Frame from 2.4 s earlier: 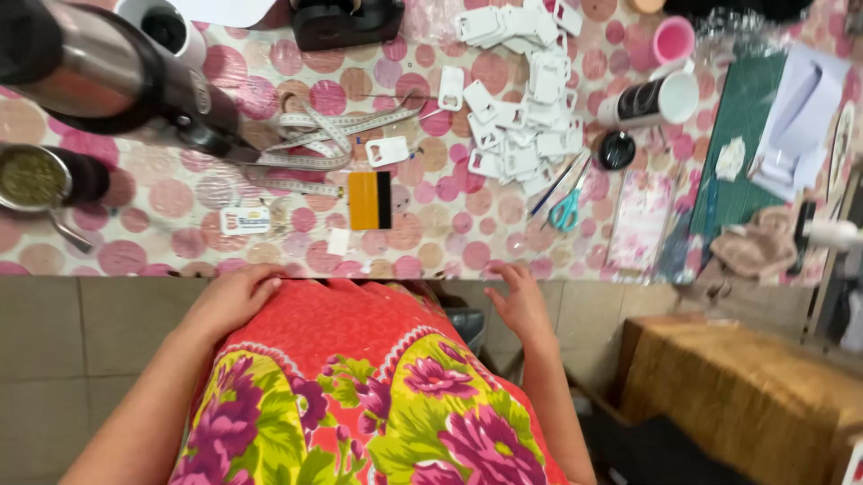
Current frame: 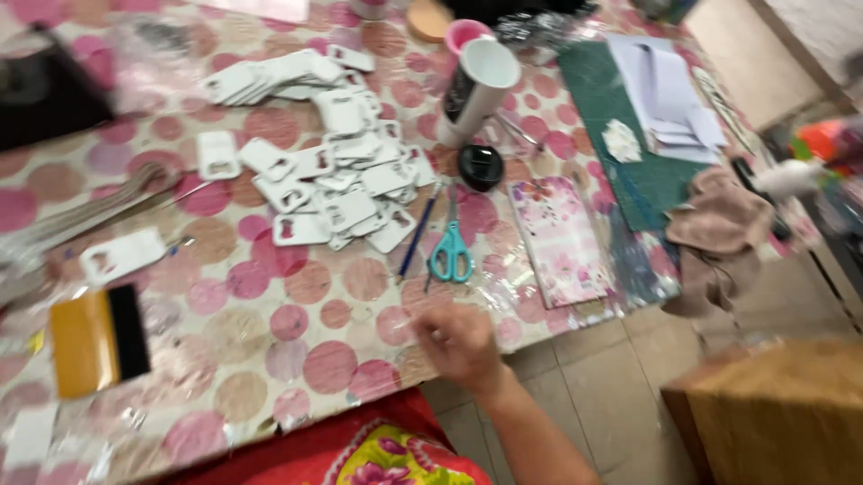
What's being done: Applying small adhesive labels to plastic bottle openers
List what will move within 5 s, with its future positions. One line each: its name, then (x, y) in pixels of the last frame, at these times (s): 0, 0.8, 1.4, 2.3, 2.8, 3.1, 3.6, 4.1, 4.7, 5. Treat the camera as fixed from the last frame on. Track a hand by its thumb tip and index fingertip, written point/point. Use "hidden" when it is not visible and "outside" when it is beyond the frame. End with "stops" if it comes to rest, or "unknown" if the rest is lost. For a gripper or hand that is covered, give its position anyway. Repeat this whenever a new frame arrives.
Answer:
white plastic bottle opener: hidden (325, 222) (321, 261) (318, 257) (262, 251) (255, 253) stops
small white paper label: hidden hidden (628, 132) (494, 190) (273, 249) (264, 253) stops
right hand: (413, 325)/(415, 321) (349, 245)/(332, 203) (615, 143)/(627, 133) (521, 183)/(527, 165) (295, 238)/(307, 215) (291, 243)/(304, 223) (290, 264)/(307, 230) (281, 267)/(300, 230) stops

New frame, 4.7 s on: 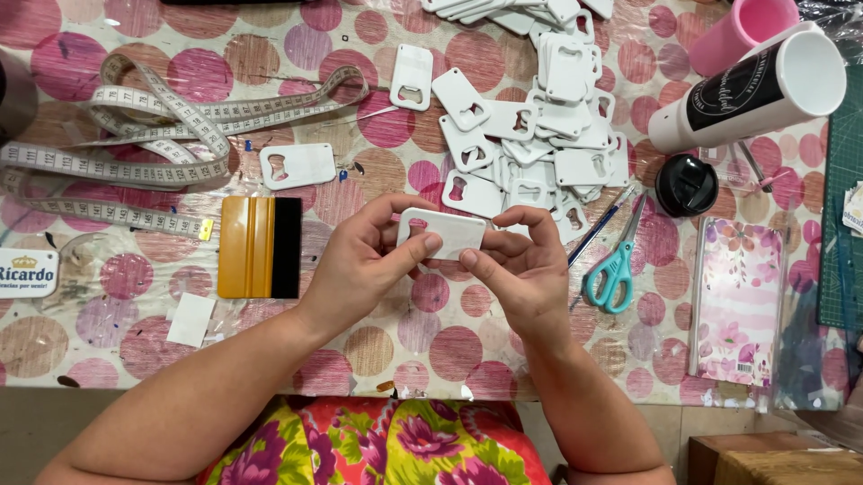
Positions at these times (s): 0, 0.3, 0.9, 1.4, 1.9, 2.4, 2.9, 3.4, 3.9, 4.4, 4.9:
right hand: (463, 254)/(496, 221) (460, 258)/(494, 221) (480, 244)/(501, 224) (476, 246)/(498, 229) (480, 248)/(504, 232) (478, 248)/(503, 231) (475, 249)/(500, 232) (476, 246)/(498, 230) (477, 246)/(499, 229) (485, 243)/(505, 226) (486, 244)/(506, 227)

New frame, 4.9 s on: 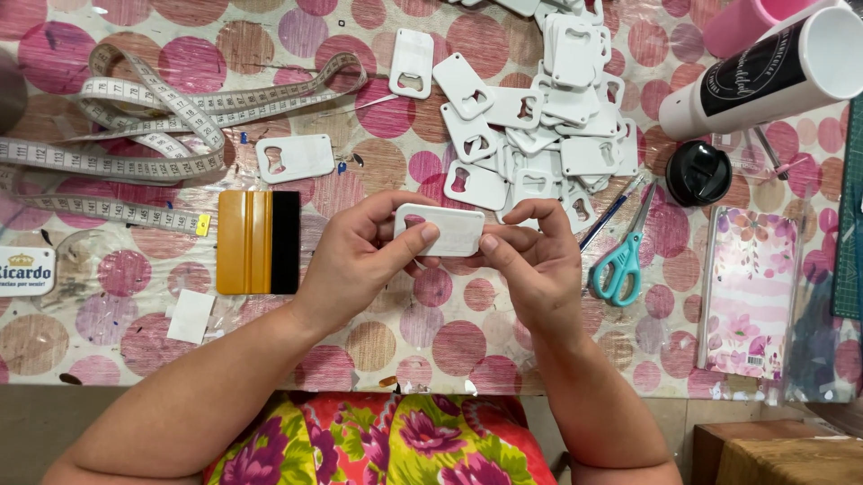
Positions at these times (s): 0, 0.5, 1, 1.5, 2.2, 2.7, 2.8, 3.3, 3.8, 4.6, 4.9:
white plastic bottle opener: (440, 230) (440, 230) (439, 230) (440, 233) (347, 210) outside outside outside outside (265, 118) (257, 120)
small white paper label: (453, 232) (453, 231) (453, 231) (454, 232) (379, 204) hidden hidden hidden outside hidden hidden
left hand: (430, 232)/(434, 205) (427, 231)/(433, 205) (429, 232)/(434, 205) (443, 244)/(443, 211) (378, 232)/(372, 206) outside outside outside outside (293, 128)/(292, 116) (281, 130)/(282, 116)
right hand: (490, 239)/(511, 221) (494, 239)/(513, 219) (486, 243)/(513, 222) (481, 237)/(519, 227) (458, 218)/(479, 162) outside outside outside outside (323, 103)/(330, 106) (314, 101)/(322, 109)

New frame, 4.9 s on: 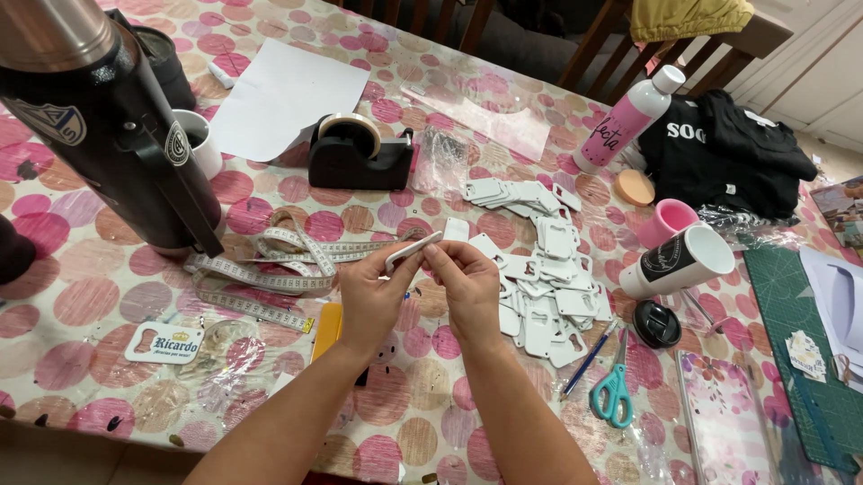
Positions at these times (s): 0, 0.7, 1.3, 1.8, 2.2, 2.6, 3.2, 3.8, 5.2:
white plastic bottle opener: (413, 249) (409, 253) (411, 258) (407, 262) (421, 275) (398, 209) (370, 219) stops
white plastic bottle opener: (375, 284) (375, 284) (375, 284) (375, 284) (375, 284) (375, 284) (376, 286) (388, 216) (404, 227)
white plastic bottle opener: (456, 230) (456, 230) (456, 230) (456, 230) (456, 230) (456, 230) (456, 230) hidden (479, 261)
white measuring tape: (283, 263) (283, 263) (283, 263) (283, 263) (283, 263) (283, 263) (258, 270) (232, 278) (257, 262)
left hand: (419, 256)/(422, 249) (419, 255)/(416, 248) (418, 251)/(402, 265) (429, 260)/(419, 274) (434, 279)/(433, 273) (366, 218)/(338, 198) (340, 251)/(358, 246) (282, 231)/(289, 232) (339, 246)/(351, 234)
right hand: (427, 246)/(429, 250) (423, 248)/(435, 246) (429, 268)/(429, 266) (438, 268)/(425, 252) (439, 268)/(440, 265) (410, 209)/(410, 206) (395, 311)/(387, 280) (394, 233)/(405, 205) (474, 277)/(482, 235)

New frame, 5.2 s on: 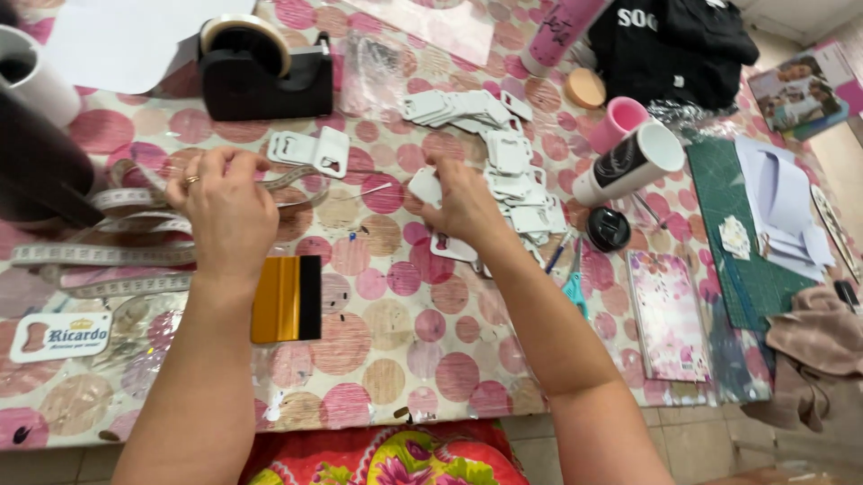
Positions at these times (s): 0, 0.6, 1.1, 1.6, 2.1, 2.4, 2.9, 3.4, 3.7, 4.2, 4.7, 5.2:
white plastic bottle opener: (427, 187) (479, 306) (456, 328) (448, 327) (459, 289) (463, 273) (443, 268) stops
small white paper label: hidden hidden hidden (741, 234) (800, 216) (585, 240) (449, 270) stops
white measuring tape: (151, 222) (196, 229) stops
left hand: (257, 189)/(270, 174) (463, 311)/(464, 297) (434, 329)/(439, 323) (428, 324)/(427, 327) (438, 280)/(437, 289) (436, 262)/(446, 253) (420, 249)/(439, 246) (443, 268)/(448, 247) stops
right hand: (424, 207)/(427, 158) (486, 320)/(494, 289) (652, 240)/(655, 233) (726, 241)/(741, 241) (801, 230)/(816, 227) (602, 246)/(613, 234) (466, 276)/(473, 264) (467, 270)/(479, 258) (468, 270)/(481, 257) (468, 274)/(485, 266) stops

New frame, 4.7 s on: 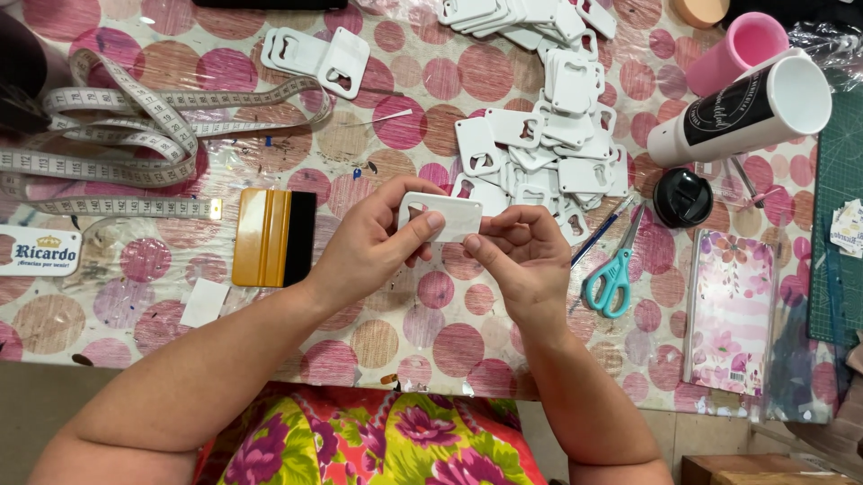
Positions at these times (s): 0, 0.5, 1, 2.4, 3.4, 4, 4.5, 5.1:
left hand: (435, 220)/(441, 194) (437, 221)/(443, 195) (437, 223)/(443, 196) (411, 198)/(441, 197) (438, 224)/(443, 209) (443, 226)/(449, 211) (440, 224)/(447, 214) (444, 231)/(446, 213)
right hand: (473, 239)/(498, 226) (478, 236)/(503, 227) (477, 235)/(502, 226) (481, 229)/(515, 222) (491, 229)/(514, 221) (476, 229)/(513, 221) (475, 229)/(513, 225) (485, 232)/(508, 220)

